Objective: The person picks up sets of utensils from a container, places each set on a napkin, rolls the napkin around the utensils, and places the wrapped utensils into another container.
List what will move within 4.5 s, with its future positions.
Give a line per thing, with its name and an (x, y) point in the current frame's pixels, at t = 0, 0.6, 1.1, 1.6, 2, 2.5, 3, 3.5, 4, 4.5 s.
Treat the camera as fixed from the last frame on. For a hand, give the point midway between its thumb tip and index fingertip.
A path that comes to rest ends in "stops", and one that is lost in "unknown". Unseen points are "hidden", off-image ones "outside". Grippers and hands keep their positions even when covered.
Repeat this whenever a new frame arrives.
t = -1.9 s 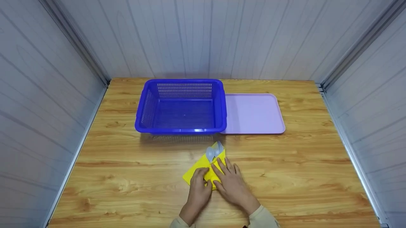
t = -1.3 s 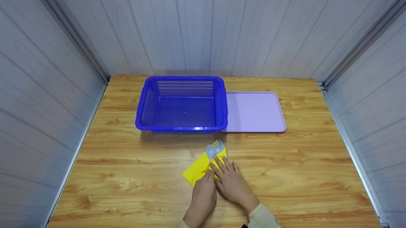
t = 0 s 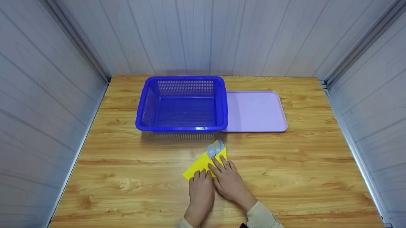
yellow napkin: (206, 167) (208, 169) (209, 169) (208, 168) (213, 167) (217, 165) (218, 164) stops
left hand: (210, 175) (191, 170) (197, 173) (197, 181) (208, 167) (220, 173) (223, 174) (227, 175) (225, 174) (219, 170)
right hand: (208, 169) (208, 168) (208, 169) (208, 169) (209, 169) (212, 167) (222, 168) (224, 167) (218, 170) (220, 170)

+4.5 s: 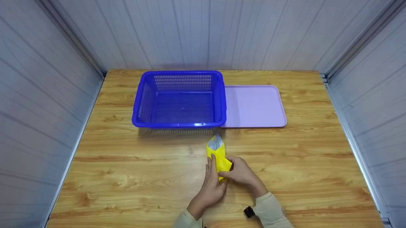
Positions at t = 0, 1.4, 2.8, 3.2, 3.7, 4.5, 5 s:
left hand: (217, 167) (220, 166) (217, 162) (213, 159) (220, 157) stops
right hand: (218, 166) (224, 160) (219, 166) (219, 166) (222, 166) (225, 163) (223, 163)

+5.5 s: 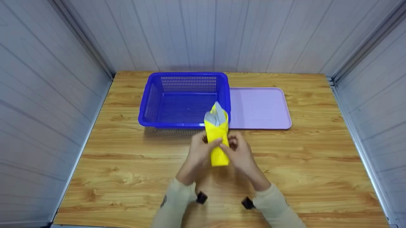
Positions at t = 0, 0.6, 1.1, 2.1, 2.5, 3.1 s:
yellow napkin: (218, 139) (204, 101) (204, 107) (206, 106) stops
set of white plastic utensils: (216, 115) (204, 84) (205, 97) (211, 97) stops
left hand: (217, 135) (198, 100) (197, 114) stops
right hand: (222, 139) (207, 100) (206, 112) (208, 107) (207, 109) (209, 110)

